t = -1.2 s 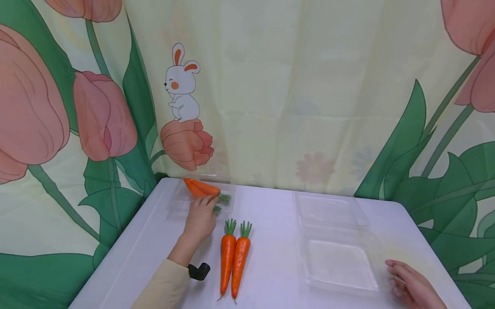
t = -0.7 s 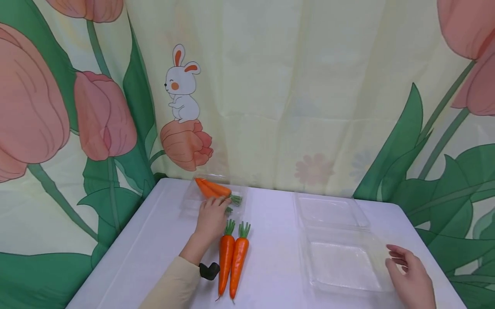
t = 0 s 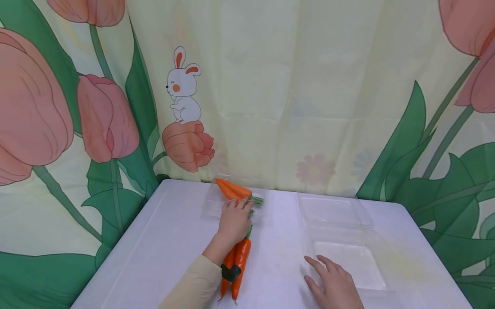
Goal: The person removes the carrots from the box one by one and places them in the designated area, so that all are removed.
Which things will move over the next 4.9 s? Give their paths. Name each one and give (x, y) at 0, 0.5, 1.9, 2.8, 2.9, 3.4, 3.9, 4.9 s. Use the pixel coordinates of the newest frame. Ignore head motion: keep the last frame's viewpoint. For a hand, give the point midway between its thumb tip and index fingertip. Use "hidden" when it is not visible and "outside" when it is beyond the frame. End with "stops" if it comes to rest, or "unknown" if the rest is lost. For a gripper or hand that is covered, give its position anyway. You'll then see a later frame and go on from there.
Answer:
clear plastic clamshell box: (236, 202) (250, 204) (285, 216) (285, 217) (287, 218) (292, 229) (289, 236) (286, 237)
empty clear plastic clamshell box: (342, 247) (362, 248) (389, 251) stops
orange carrot with green top: (240, 191) (253, 192) (284, 204) (285, 207) (287, 208) (290, 220) (286, 225) (285, 227)
orange carrot with green top: (230, 193) (243, 195) (276, 210) (277, 212) (278, 214) (283, 228) (279, 234) (276, 235)
left hand: (253, 211) (269, 214) (293, 222) (269, 247) (266, 246) (259, 243) (257, 251) (254, 255)
right hand: (308, 270) (327, 270) (350, 260) (326, 234) (328, 235) (336, 249) (332, 260) (328, 262)

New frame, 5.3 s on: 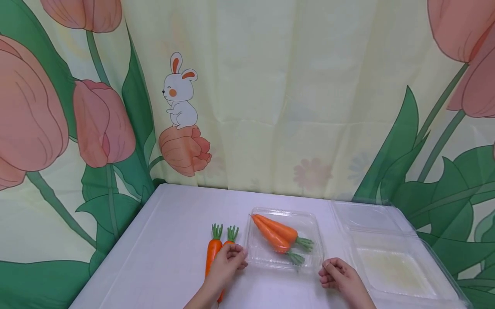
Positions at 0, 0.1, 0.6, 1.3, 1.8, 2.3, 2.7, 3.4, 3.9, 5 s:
clear plastic clamshell box: (285, 241) (284, 241) (286, 244) (286, 253) (287, 255) (287, 254) (286, 249) stops
orange carrot with green top: (283, 231) (283, 231) (285, 233) (286, 243) (284, 247) stops
orange carrot with green top: (275, 239) (275, 239) (277, 242) (276, 252) (277, 261) stops
left hand: (248, 251) (244, 245) (249, 240) (249, 250) (248, 255) (248, 256) (248, 255) (247, 255) (248, 256) (269, 253)
right hand: (327, 266) (327, 266) (330, 268) (326, 269) (324, 249) (334, 216) (332, 205) (325, 214) (323, 227) (326, 253)

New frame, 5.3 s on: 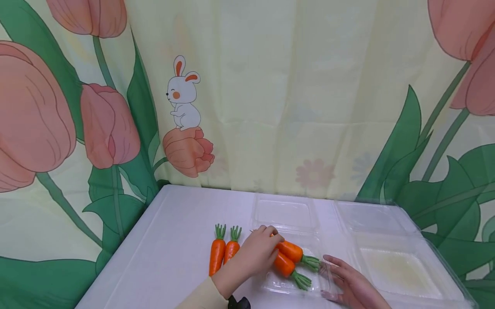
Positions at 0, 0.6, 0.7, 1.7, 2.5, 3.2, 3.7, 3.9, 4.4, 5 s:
orange carrot with green top: (288, 249) (290, 250) (291, 250) (290, 250) (274, 243) (257, 241) (239, 238) (231, 238) (209, 242) (200, 251)
left hand: (283, 248) (294, 248) (294, 249) (292, 252) (275, 245) (266, 238) (249, 234) (240, 234) (218, 235) (207, 242)
right hand: (330, 261) (330, 266) stops

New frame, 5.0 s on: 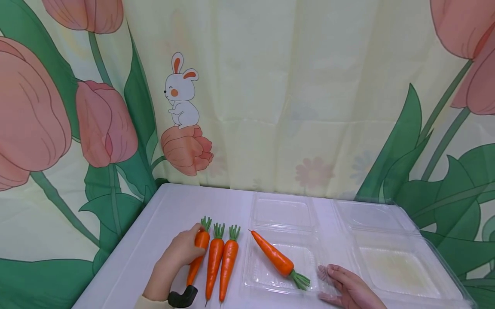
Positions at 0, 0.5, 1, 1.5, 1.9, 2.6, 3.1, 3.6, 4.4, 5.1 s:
orange carrot with green top: (277, 257) (277, 257) (277, 257) (277, 257) (277, 257) (277, 257) (277, 257) (278, 259) (281, 251) (280, 232)
left hand: (206, 242) (205, 247) (203, 241) (214, 241) (240, 242) (275, 255) (286, 264) (288, 263) (290, 257) (288, 233)

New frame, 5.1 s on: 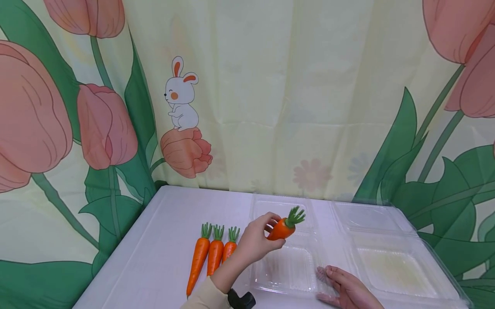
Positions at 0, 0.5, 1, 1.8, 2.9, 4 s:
orange carrot with green top: (278, 233) (270, 234) (264, 236) (240, 242) (194, 249) hidden
left hand: (287, 233) (277, 225) (270, 228) (245, 234) (199, 237) unknown

